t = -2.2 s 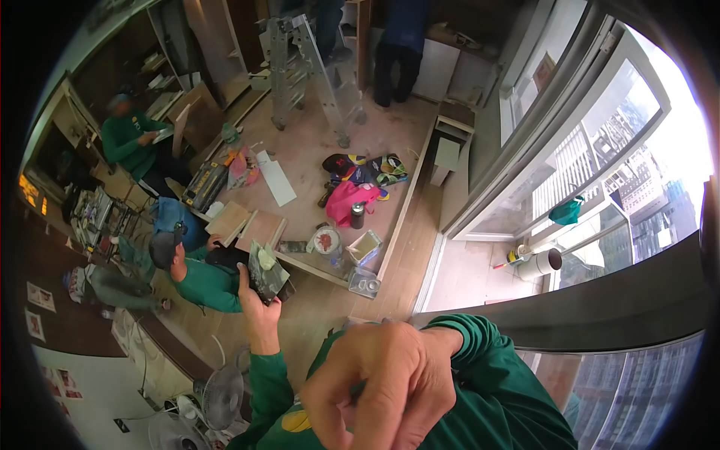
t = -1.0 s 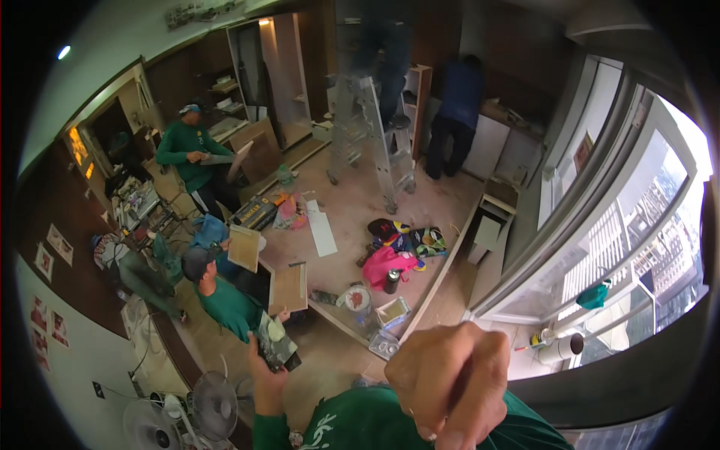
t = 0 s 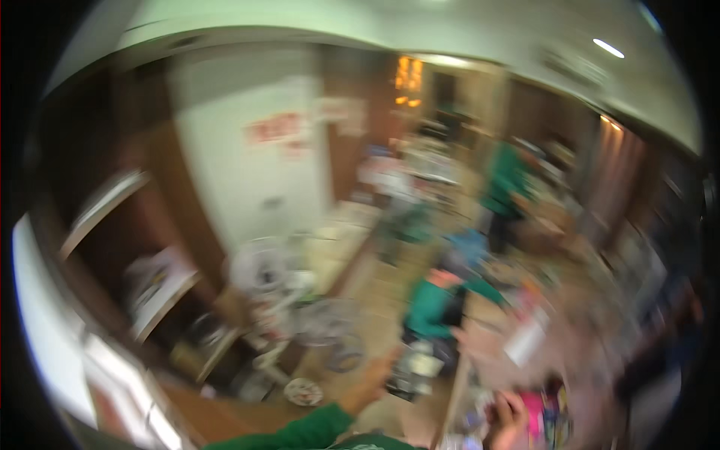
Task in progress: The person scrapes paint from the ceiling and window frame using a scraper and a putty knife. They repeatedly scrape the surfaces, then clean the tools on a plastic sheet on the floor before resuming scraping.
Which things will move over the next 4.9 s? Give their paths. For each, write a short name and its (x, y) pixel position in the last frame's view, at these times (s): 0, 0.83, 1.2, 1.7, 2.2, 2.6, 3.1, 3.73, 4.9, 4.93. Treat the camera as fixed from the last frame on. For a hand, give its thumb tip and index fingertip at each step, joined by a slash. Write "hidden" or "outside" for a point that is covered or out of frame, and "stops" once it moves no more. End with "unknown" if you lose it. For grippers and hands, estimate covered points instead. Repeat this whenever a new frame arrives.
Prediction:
metal scraper with a dark grip and a blob of putty: (414, 369) (250, 416) (225, 435) outside outside hidden hidden hidden hidden hidden
putty-smeared wide metal scraper: hidden (261, 392) (226, 401) (203, 401) (171, 431) (160, 436) (150, 443) (110, 415) hidden hidden
left hand: (396, 349)/(406, 360) (217, 415)/(235, 408) (197, 440)/(209, 428) outside unknown
right hand: (500, 399)/(499, 394) (300, 371)/(287, 379) (233, 409)/(225, 415) (208, 388)/(200, 387) (171, 422)/(160, 417) (160, 433)/(144, 422) (157, 436)/(138, 430) (141, 413)/(111, 420) unknown

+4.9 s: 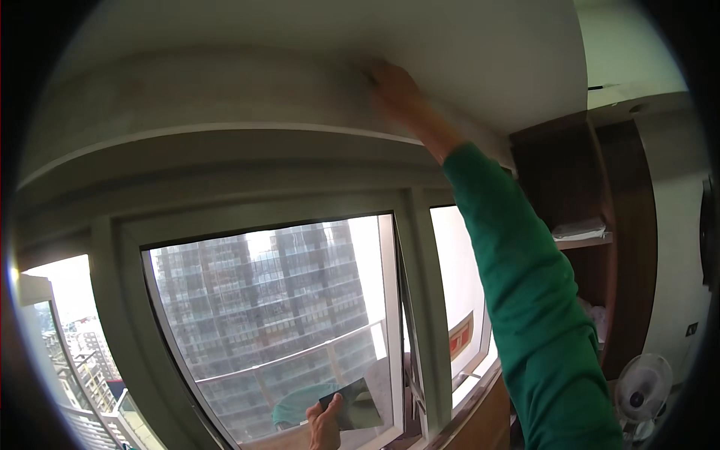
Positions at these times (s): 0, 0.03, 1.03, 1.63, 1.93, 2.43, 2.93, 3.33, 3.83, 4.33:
metal scraper with a dark grip and a blob of putty: (353, 406) (352, 407) (338, 418) (357, 420) (345, 431) (362, 429) (358, 432) (364, 433) (361, 432) (353, 432)
putty-smeared wide metal scraper: (367, 72) (361, 74) (376, 79) (425, 91) (373, 71) (269, 45) (244, 49) (239, 57) (202, 58) (208, 44)
left hand: (336, 395)/(340, 397) (333, 397)/(337, 399) (325, 412)/(329, 413) (339, 412)/(344, 418) (336, 422)/(335, 422) (353, 428)/(353, 420) (355, 438)/(355, 422) (360, 438)/(361, 423) stops
right hand: (367, 73)/(353, 62) (364, 74)/(351, 62) (381, 79)/(375, 67) (407, 73)/(410, 71) (348, 49)/(355, 52) (250, 19)/(258, 28) (257, 54)/(243, 44) (251, 62)/(256, 62) (209, 60)/(208, 50) (200, 51)/(214, 48)

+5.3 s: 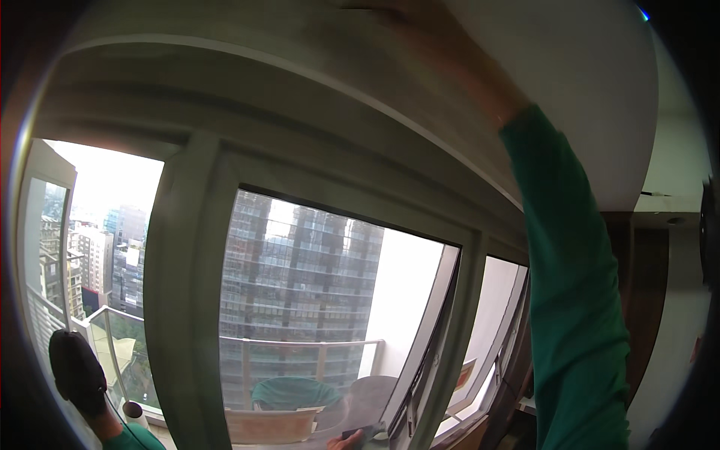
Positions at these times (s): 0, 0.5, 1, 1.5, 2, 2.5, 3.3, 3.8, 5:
metal scraper with a dark grip and a blob of putty: (367, 434) (374, 438) (370, 448) (427, 423) (511, 418) (511, 432) outside outside hidden
putty-smeared wide metal scraper: (366, 11) (425, 60) (521, 150) (533, 344) (541, 407) outside hidden hidden hidden
left hand: (369, 433)/(372, 429) (369, 433)/(374, 432) (364, 443)/(368, 441) (413, 413)/(418, 415) (501, 406)/(505, 410) (506, 423)/(509, 424) outside outside unknown
right hand: (372, 4)/outside (450, 59)/(409, 54) (530, 152)/(515, 143) (547, 338)/(543, 333) (543, 413)/(548, 404) outside unknown

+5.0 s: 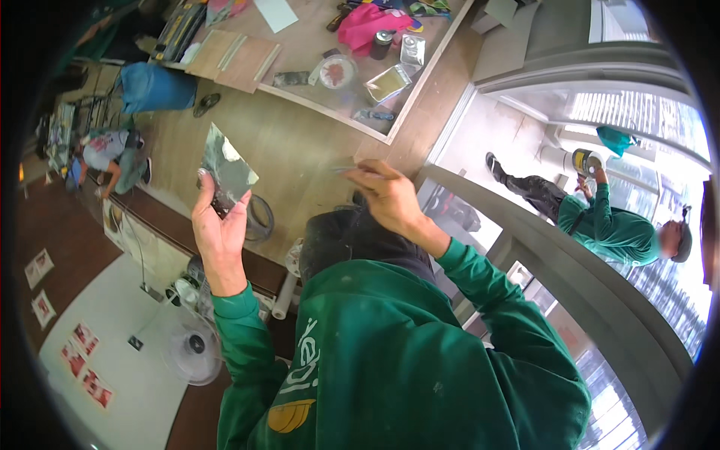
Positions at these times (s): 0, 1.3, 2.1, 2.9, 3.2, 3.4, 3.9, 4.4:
metal scraper with a dark grip and a blob of putty: (226, 169) (353, 158) (368, 161) (313, 187) (333, 192) (323, 139) (314, 93) (345, 213)
putty-smeared wide metal scraper: (347, 170) (324, 225) (336, 207) (310, 243) (319, 230) (320, 210) (318, 154) (327, 249)
wooden box stool: (370, 203) (370, 203) (364, 191) (326, 214) stops
left hand: (201, 172)/(212, 163) (362, 149)/(362, 153) (376, 161)/(375, 160) (321, 184)/(319, 187) (339, 184)/(339, 185) (326, 131)/(329, 132) (316, 83)/(322, 85) (339, 211)/(352, 208)
right hand: (364, 192)/(350, 175) (329, 231)/(328, 228) (336, 213)/(334, 212) (312, 250)/(313, 247) (322, 238)/(323, 235) (324, 215)/(325, 211) (320, 160)/(323, 158) (330, 266)/(331, 259)

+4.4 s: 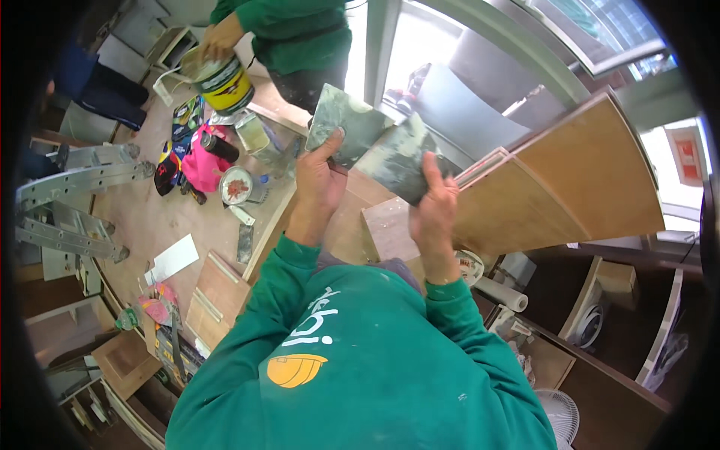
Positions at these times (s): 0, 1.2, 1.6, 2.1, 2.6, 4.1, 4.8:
metal scraper with a dark grip and a blob of putty: (344, 126) (507, 187) (462, 230) (368, 196) (405, 144) (250, 129) (253, 131)
putty-smeared wide metal scraper: (403, 160) (525, 213) (514, 198) (479, 177) (448, 139) (303, 119) (307, 126)
left hand: (339, 132)/(339, 118) (498, 160)/(501, 167) (450, 177)/(464, 195) (346, 188)/(353, 175) (414, 160)/(409, 147) (248, 135)/(245, 131) (253, 141)/(254, 132)
right hand: (429, 155)/(421, 156) (526, 226)/(527, 211) (521, 200)/(519, 187) (486, 175)/(479, 162) (464, 137)/(464, 132) (310, 108)/(308, 113) (316, 114)/(312, 120)

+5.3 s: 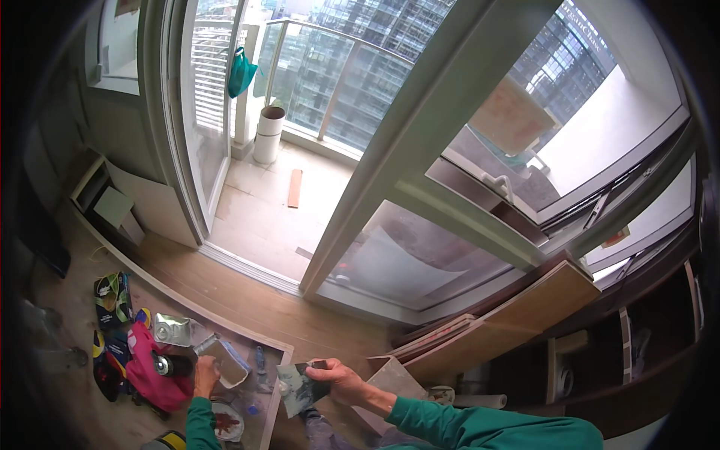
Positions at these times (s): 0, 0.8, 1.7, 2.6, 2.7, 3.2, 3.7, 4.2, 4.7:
metal scraper with a dark grip and a blob of putty: (209, 351) (208, 348) (205, 353) (200, 369) (200, 369) (200, 373) (196, 375) (194, 396) (190, 417)
putty-smeared wide metal scraper: (302, 387) (291, 382) (275, 376) (262, 379) (262, 379) (263, 377) (260, 369) (257, 369) (234, 372)
left hand: (215, 367)/(215, 361) (212, 359)/(212, 351) (206, 372)/(201, 365) (201, 380)/(195, 373) (201, 381)/(195, 374) (201, 384)/(197, 377) (199, 384)/(193, 377) (197, 404)/(189, 399) (194, 428)/(182, 424)
right hand: (311, 370)/(304, 375) (298, 366)/(291, 371) (282, 361)/(275, 366) (262, 365)/(256, 367) (263, 365)/(257, 367) (264, 364)/(260, 366) (266, 358)/(261, 353) (260, 357)/(257, 355) (235, 361)/(232, 362)

